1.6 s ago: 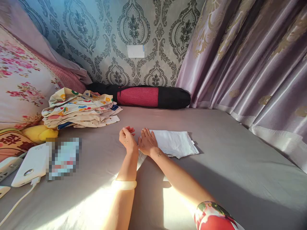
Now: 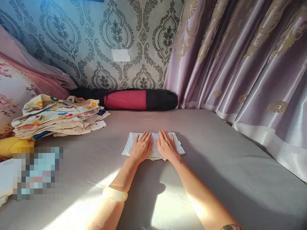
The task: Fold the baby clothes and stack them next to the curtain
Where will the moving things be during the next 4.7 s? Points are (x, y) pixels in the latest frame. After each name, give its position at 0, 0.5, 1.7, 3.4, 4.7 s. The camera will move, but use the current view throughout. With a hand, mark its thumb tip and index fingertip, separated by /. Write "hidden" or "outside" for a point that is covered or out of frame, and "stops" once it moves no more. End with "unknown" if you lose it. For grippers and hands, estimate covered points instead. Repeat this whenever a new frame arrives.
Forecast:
folded white baby garment: (154, 145) (154, 145) (154, 145) (156, 147) (241, 141)
left hand: (151, 142)/(152, 135) (155, 146)/(154, 137) (143, 140)/(138, 133) (140, 138)/(136, 141) (216, 138)/(214, 140)
right hand: (158, 139)/(159, 132) (158, 140)/(159, 134) (167, 138)/(171, 133) (175, 142)/(180, 143) unknown

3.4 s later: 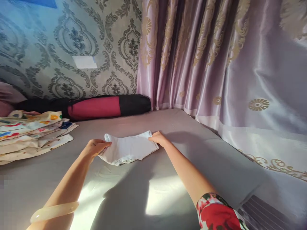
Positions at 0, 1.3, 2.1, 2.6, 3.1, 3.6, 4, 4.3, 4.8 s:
folded white baby garment: (129, 148) (193, 130) (191, 132) stops
left hand: (113, 143)/(109, 147) (181, 130)/(181, 133) (182, 137)/(181, 135) (183, 138)/(183, 138) (181, 137)/(182, 139) (174, 133)/(175, 134) (171, 137)/(175, 133) (171, 137)/(174, 132) (174, 136)/(177, 132)

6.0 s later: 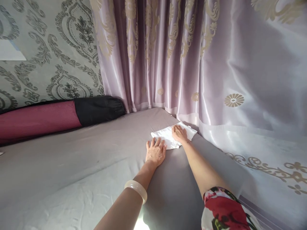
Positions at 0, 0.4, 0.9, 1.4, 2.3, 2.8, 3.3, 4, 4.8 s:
cream baby shirt with colorful letters: hidden hidden outside outside outside outside outside outside (55, 204)
left hand: (165, 146)/(165, 141) (165, 146)/(165, 141) (163, 144)/(163, 140) (151, 149)/(154, 147) outside unknown
right hand: (173, 127)/(173, 126) (178, 125)/(177, 124) (175, 128)/(175, 125) (164, 135)/(164, 130) (105, 165)/(109, 155) (105, 166)/(109, 155) (105, 166)/(109, 155) (104, 167)/(107, 157) (83, 156)/(89, 156)

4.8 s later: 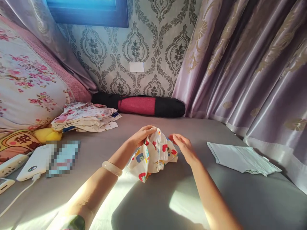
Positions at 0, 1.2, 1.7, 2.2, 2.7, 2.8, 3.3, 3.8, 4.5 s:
cream baby shirt with colorful letters: (153, 153) (158, 147) (157, 147) (158, 148) (164, 123) (169, 112) (168, 109) (168, 110) (145, 182)
left hand: (158, 129)/(156, 131) (139, 137)/(139, 136) (141, 128)/(139, 130) (132, 130)/(132, 128) (124, 79)/(128, 81) (132, 79)/(135, 83) (140, 80)/(141, 82) (132, 77)/(134, 78) unknown
right hand: (173, 135)/(170, 137) (182, 135)/(178, 134) (182, 133)/(179, 134) (187, 134)/(184, 136) (215, 90)/(209, 92) (215, 84)/(208, 88) (206, 85)/(202, 89) (216, 82)/(209, 84) (304, 72)/(273, 81)

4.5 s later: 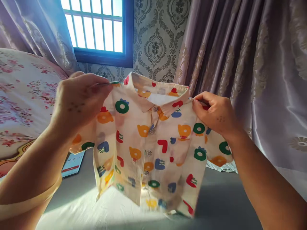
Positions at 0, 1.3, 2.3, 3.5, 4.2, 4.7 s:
left hand: (111, 89)/(110, 84) (137, 138)/(138, 138) (144, 139)/(144, 140) (124, 142)/(122, 144) (144, 145)/(144, 143) (138, 153)/(137, 149)
right hand: (193, 103)/(190, 105) (167, 142)/(164, 143) (159, 141)/(159, 141) (179, 148)/(179, 146) (161, 147)/(162, 144) (162, 154)/(162, 149)

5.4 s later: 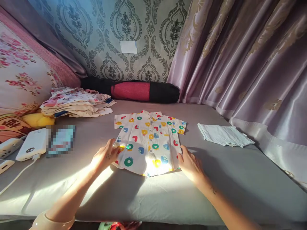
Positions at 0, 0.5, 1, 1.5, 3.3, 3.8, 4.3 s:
left hand: (118, 147)/(117, 143) (122, 144)/(122, 141) (150, 148)/(149, 136) (134, 137)/(133, 128) (186, 129)/(184, 126) (182, 126)/(183, 125) unknown
right hand: (179, 154)/(179, 149) (180, 151)/(177, 145) (163, 150)/(162, 140) (167, 146)/(168, 136) (181, 144)/(180, 147) (179, 142)/(178, 146) (177, 149)/(173, 146)

